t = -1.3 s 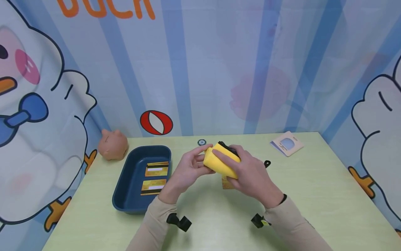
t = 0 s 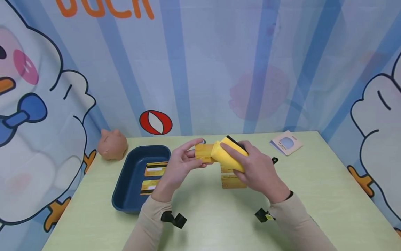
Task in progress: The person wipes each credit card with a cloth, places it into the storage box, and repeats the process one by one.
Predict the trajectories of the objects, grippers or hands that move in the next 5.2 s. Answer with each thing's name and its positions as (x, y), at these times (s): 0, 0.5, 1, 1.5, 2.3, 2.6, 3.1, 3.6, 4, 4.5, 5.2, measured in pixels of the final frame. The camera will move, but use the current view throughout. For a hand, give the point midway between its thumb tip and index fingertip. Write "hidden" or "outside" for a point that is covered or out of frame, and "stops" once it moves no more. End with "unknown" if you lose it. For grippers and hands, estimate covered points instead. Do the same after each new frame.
yellow cloth with black trim: (229, 155) (233, 152) (238, 149) (240, 147) (240, 147) (238, 147) (236, 149) (228, 155) (222, 162) (221, 162) (226, 157)
left hand: (203, 147) (200, 146) (200, 145) (201, 147) (203, 149) (203, 152) (208, 154) (211, 155) (214, 156) (214, 157) (208, 152)
right hand: (226, 154) (229, 153) (234, 150) (237, 148) (236, 147) (235, 148) (232, 150) (225, 155) (218, 162) (217, 164) (224, 159)

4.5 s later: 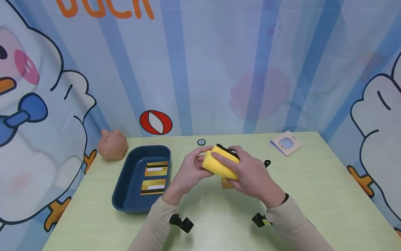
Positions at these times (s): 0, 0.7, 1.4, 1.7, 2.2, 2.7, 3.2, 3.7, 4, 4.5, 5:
yellow cloth with black trim: (221, 162) (226, 157) (230, 154) stops
gold credit card: hidden (205, 155) (206, 155) (205, 154) (192, 152) (168, 153) (148, 157) (151, 177) (154, 181) stops
left hand: (214, 157) (208, 152) (203, 150) (201, 149) (187, 148) (166, 148) (149, 154) (151, 170) stops
right hand: (217, 164) (224, 159) (227, 156) stops

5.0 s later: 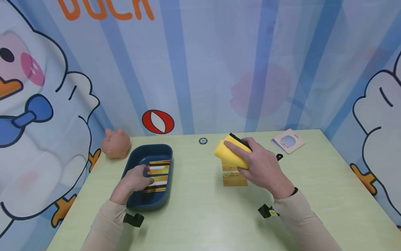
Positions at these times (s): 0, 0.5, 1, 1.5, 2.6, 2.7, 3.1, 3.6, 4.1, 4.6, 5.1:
yellow cloth with black trim: (233, 151) (233, 151) (235, 150) (238, 148) (239, 147) (239, 146) (239, 147) (239, 147) (233, 152) (227, 156) (226, 157)
gold credit card: (235, 179) (235, 179) (235, 179) (235, 179) (235, 179) (235, 179) (234, 182) (233, 182) (227, 167) (221, 162) (215, 157)
left hand: (155, 171) (161, 164) (194, 154) (218, 164) (226, 175) (226, 175) (225, 176) (225, 177) (220, 159) (216, 151) (218, 150)
right hand: (230, 153) (230, 153) (232, 151) (234, 149) (236, 148) (236, 148) (235, 148) (235, 148) (231, 152) (224, 157) (223, 159)

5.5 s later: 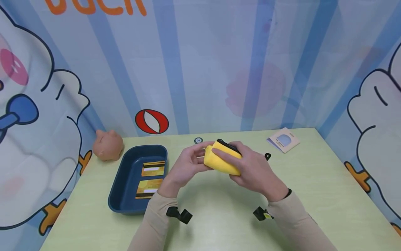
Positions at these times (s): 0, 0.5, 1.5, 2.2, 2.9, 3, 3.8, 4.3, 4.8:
yellow cloth with black trim: (222, 158) (225, 156) (232, 152) (237, 149) (239, 154) (239, 155) (229, 154) (220, 154) (213, 160)
gold credit card: (206, 153) (206, 152) (206, 150) (206, 150) (212, 159) (212, 160) (209, 160) hidden hidden
left hand: (214, 152) (210, 149) (203, 144) (200, 146) (206, 156) (206, 157) (208, 155) stops
right hand: (220, 159) (222, 157) (227, 154) (233, 151) (235, 154) (234, 155) (226, 155) (217, 155) (213, 162)

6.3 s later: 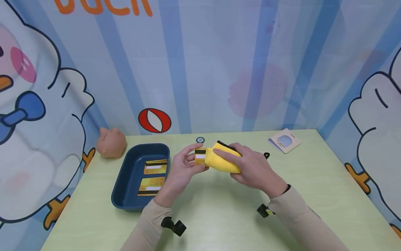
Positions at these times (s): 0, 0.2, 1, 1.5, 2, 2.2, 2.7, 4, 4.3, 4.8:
yellow cloth with black trim: (223, 158) (224, 157) (227, 158) (228, 157) (233, 158) (235, 158) (238, 160) (240, 162) stops
gold credit card: (201, 157) (201, 157) (199, 158) (198, 157) (187, 158) (178, 157) (152, 161) (147, 195) stops
left hand: (204, 152) (202, 152) (196, 152) (193, 152) (183, 153) (175, 153) (151, 155) (149, 183) stops
right hand: (221, 159) (222, 159) (223, 159) (225, 159) (229, 158) (230, 159) (234, 160) (237, 163) stops

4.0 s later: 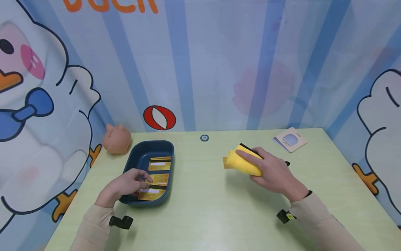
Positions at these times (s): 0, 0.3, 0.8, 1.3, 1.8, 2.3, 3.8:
yellow cloth with black trim: (244, 160) (245, 161) (245, 161) (245, 161) (245, 162) (246, 162) (253, 157)
left hand: (154, 179) (154, 178) (155, 178) (158, 180) (162, 178) (167, 169) (219, 158)
right hand: (241, 161) (241, 161) (241, 162) (241, 162) (241, 162) (242, 162) (248, 157)

